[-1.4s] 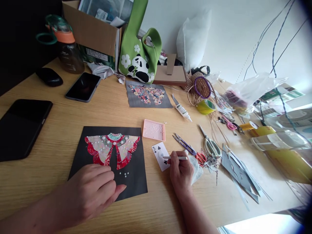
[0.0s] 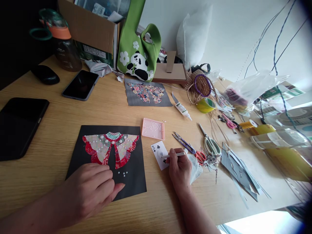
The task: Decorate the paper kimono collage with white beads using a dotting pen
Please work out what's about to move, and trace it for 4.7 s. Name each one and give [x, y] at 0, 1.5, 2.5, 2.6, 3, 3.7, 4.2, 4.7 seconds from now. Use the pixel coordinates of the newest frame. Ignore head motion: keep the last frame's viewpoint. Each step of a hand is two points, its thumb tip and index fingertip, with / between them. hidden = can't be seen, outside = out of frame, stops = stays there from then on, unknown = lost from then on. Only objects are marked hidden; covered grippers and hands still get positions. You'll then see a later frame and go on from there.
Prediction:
white dotting pen: [175, 155] [175, 156] [176, 156] [177, 156] [186, 162] [183, 197] outside outside
three of clubs playing card: [160, 155] [160, 155] [160, 155] [160, 155] [160, 155] [160, 171] [162, 194] [163, 216]
left hand: [118, 180]/[108, 194] [117, 181]/[105, 196] [121, 182]/[115, 191] [123, 183]/[120, 190] [151, 198]/[153, 191] [159, 205]/[163, 206] [155, 225]/[162, 228] outside
right hand: [172, 148]/[169, 158] [170, 149]/[168, 160] [173, 150]/[170, 162] [174, 150]/[170, 161] [180, 166]/[171, 159] [178, 204]/[170, 195] outside/[172, 230] outside

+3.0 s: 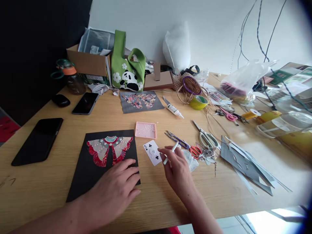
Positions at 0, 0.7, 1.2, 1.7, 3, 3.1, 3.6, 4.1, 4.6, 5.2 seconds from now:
white dotting pen: [171, 153] [171, 186] [179, 223] outside [195, 205] [186, 198] [152, 170] [150, 174] [154, 173] [166, 159]
three of clubs playing card: [153, 153] [153, 166] [156, 188] [157, 208] [143, 189] [142, 184] [138, 178] [136, 183] [139, 182] [149, 162]
left hand: [140, 185]/[142, 179] [148, 192]/[152, 193] [141, 205]/[147, 207] [139, 217]/[142, 228] [132, 207]/[133, 210] [130, 203]/[132, 204] [124, 186]/[126, 186] [130, 189]/[123, 192] [130, 188]/[126, 193] [125, 181]/[127, 181]
right hand: [167, 158]/[158, 152] [168, 192]/[158, 183] outside/[162, 215] outside [170, 208]/[166, 199] [162, 197]/[155, 194] [142, 183]/[143, 197] [139, 188]/[145, 202] [144, 186]/[148, 202] [154, 164]/[154, 163]

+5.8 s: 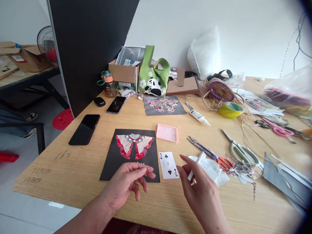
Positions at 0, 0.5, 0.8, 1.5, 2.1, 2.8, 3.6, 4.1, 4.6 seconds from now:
white dotting pen: [196, 166] [183, 185] [177, 186] [176, 185] [176, 158] [174, 163] [148, 151] [146, 152] [145, 152]
left hand: [151, 168]/[153, 171] [153, 173]/[159, 168] [154, 176]/[159, 169] [154, 175]/[160, 168] [162, 192]/[167, 186] [165, 200]/[173, 190] [136, 181]/[143, 173] stops
right hand: [182, 168]/[180, 158] [181, 183]/[169, 174] [174, 181]/[166, 178] [171, 182]/[165, 178] [173, 152]/[175, 157] [172, 159]/[173, 165] [146, 148]/[148, 153] [145, 148]/[146, 154] [145, 149]/[145, 154]

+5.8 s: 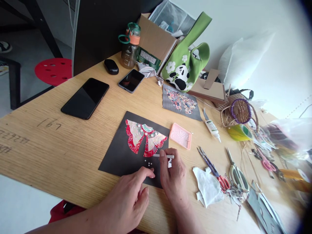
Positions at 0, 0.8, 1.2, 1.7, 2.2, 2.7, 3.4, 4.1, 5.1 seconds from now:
white dotting pen: [163, 156] [163, 157] [162, 157] [162, 157] [162, 157] [162, 157] [164, 159] [216, 174] [227, 196]
left hand: [144, 187]/[153, 180] [144, 187]/[153, 179] [144, 187]/[153, 179] [144, 188]/[153, 178] [145, 186]/[153, 177] [144, 188]/[153, 177] [145, 186]/[153, 176] [145, 184]/[152, 175] [206, 202]/[209, 182]
right hand: [163, 152]/[161, 157] [164, 154]/[162, 158] [164, 154]/[162, 158] [164, 154]/[162, 159] [163, 154]/[161, 159] [162, 154]/[161, 159] [166, 157]/[163, 160] [216, 169]/[212, 171] [226, 195]/[221, 196]

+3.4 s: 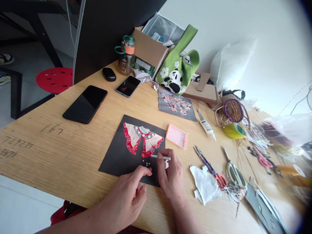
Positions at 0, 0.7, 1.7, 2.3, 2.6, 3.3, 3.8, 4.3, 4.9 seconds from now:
white dotting pen: [160, 157] [208, 169] [223, 191] [219, 187] [243, 205] [230, 202] [226, 207] [226, 208] [230, 208]
crumpled white tissue: [205, 185] [205, 185] [212, 187] [211, 188] [216, 191] [231, 192] stops
left hand: [143, 184]/[151, 175] [143, 183]/[150, 174] [203, 198]/[206, 179] [202, 197]/[205, 180] [203, 199]/[206, 181] [209, 209]/[205, 184] [199, 205]/[205, 184] [198, 206]/[203, 184] [205, 211]/[207, 185]
right hand: [162, 156]/[159, 159] [208, 164]/[205, 167] [222, 191]/[217, 192] [219, 185]/[216, 195] [241, 200]/[226, 198] [233, 201]/[218, 195] [224, 201]/[211, 194] [222, 201]/[211, 195] [229, 202]/[213, 195]

